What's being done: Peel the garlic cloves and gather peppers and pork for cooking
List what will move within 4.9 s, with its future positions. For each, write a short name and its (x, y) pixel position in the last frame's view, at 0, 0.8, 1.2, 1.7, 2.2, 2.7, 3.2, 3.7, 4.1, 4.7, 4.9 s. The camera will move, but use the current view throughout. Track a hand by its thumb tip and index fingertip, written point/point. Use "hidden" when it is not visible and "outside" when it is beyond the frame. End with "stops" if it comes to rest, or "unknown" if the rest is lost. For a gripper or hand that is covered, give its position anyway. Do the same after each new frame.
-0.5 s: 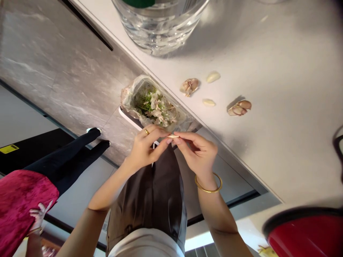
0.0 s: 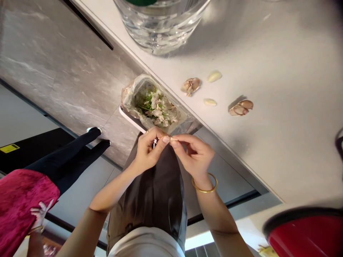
small garlic clove: (171, 138) (175, 144) (171, 134) (173, 133) (171, 132) (171, 129) (169, 131) (172, 130) (171, 132) (169, 133) (168, 135)
left hand: (168, 138)/(165, 144) (170, 147)/(174, 145) (166, 138)/(168, 135) (154, 125)/(155, 124) (164, 132)/(167, 129) (169, 134)/(169, 130) (166, 135)/(167, 133) (169, 134)/(169, 132) (160, 127)/(162, 128) (163, 133)/(164, 134) (163, 133)/(161, 139)
right hand: (172, 142)/(172, 138) (175, 145)/(179, 143) (171, 139)/(172, 132) (175, 135)/(176, 130) (171, 136)/(172, 132) (173, 135)/(174, 129) (172, 138)/(172, 132) (174, 136)/(175, 130) (174, 135)/(174, 129) (170, 137)/(169, 130) (170, 139)/(170, 133)

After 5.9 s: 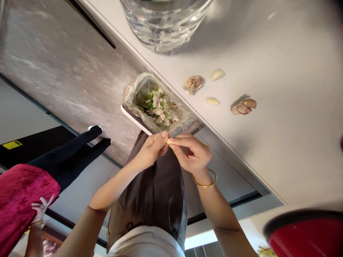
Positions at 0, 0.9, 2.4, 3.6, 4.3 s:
small garlic clove: (169, 141) (172, 140) (178, 125) (213, 103) (213, 103)
partial garlic bulb: (194, 84) (194, 84) (194, 84) (183, 112) (189, 105)
left hand: (168, 131)/(160, 147) (168, 140)/(164, 149) (163, 123)/(163, 121) (187, 115)/(188, 104) (190, 98)/(194, 92)
right hand: (171, 145)/(168, 142) (175, 138)/(173, 137) (182, 124)/(182, 122) (190, 113)/(188, 108) (211, 107)/(200, 107)

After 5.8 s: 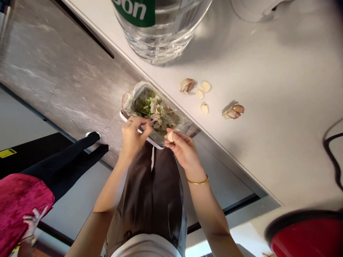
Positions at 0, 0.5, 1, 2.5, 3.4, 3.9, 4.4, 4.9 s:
long garlic clove: (170, 136) (168, 132) (165, 137) (168, 129) (168, 131) (164, 135) (167, 128) (164, 133)
left hand: (148, 123)/(151, 125) (166, 135)/(168, 129) (155, 121)/(157, 121) (168, 132)/(168, 126) (164, 129)/(162, 132) (156, 123)/(156, 127) (161, 130)/(163, 127) (161, 136)/(161, 134)
right hand: (171, 134)/(169, 130) (170, 132)/(171, 126) (167, 135)/(168, 128) (170, 126)/(172, 127) (167, 130)/(170, 128) (165, 133)/(165, 128) (169, 129)/(170, 123) (166, 133)/(167, 127)

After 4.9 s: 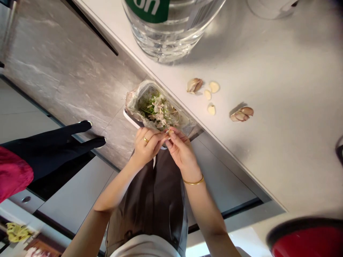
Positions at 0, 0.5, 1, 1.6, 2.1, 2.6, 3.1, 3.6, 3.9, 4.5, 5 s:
long garlic clove: (168, 134) (167, 131) (168, 133) (172, 128) (171, 130) (172, 128) (171, 130) stops
left hand: (165, 137)/(165, 135) (170, 132)/(166, 130) (163, 128)/(163, 131) (170, 130)/(171, 128) (165, 128)/(166, 129) (168, 128)/(171, 123) (166, 130)/(170, 127) (171, 132)/(172, 125) (169, 132)/(173, 127) (168, 131)/(169, 127) (166, 132)/(170, 127)

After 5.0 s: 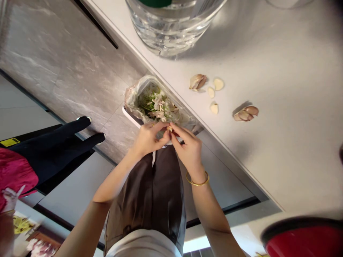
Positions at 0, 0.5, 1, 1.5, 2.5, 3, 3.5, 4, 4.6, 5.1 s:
partial garlic bulb: (198, 82) (198, 82) (198, 82) (198, 82) (184, 109) (188, 113) (190, 101) (201, 83) stops
long garlic clove: (170, 128) (172, 131) (170, 131) (196, 122) (226, 65) stops
unpeeled garlic clove: hidden hidden hidden hidden hidden hidden (202, 110) (211, 114) (178, 129) (175, 127)
left hand: (166, 130)/(170, 126) (169, 134)/(170, 130) (165, 130)/(169, 128) (163, 123)/(166, 118) (187, 108)/(193, 95) (184, 102)/(189, 105) (193, 92)/(198, 90) (219, 94)/(218, 77) (172, 127)/(174, 129) (167, 127)/(170, 120)
right hand: (172, 134)/(168, 123) (172, 136)/(171, 121) (170, 135)/(169, 128) (196, 124)/(198, 116) (186, 115)/(184, 100) (191, 116)/(189, 106) (202, 110)/(201, 102) (211, 117)/(214, 107) (185, 129)/(179, 129) (182, 122)/(176, 123)

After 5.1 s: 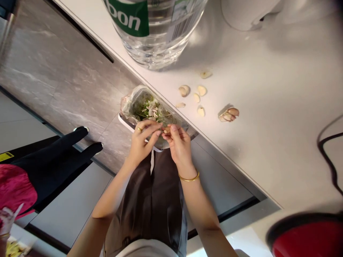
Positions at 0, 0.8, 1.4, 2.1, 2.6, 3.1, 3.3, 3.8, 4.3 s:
unpeeled garlic clove: (167, 131) (163, 130) (159, 131) (166, 133) (165, 133) (164, 132) (163, 133) (166, 135) (166, 135)
left hand: (160, 131)/(162, 124) (159, 135)/(160, 128) (155, 132)/(157, 129) (156, 125)/(155, 127) (163, 134)/(166, 132) (160, 135)/(164, 132) (161, 134)/(164, 133) (162, 137)/(165, 138) (164, 139)/(166, 137)
right hand: (172, 125)/(168, 126) (166, 126)/(164, 124) (163, 129)/(162, 127) (169, 129)/(168, 130) (166, 127)/(166, 130) (165, 125)/(166, 129) (164, 126)/(166, 131) (167, 130)/(165, 132) (167, 129)/(166, 130)

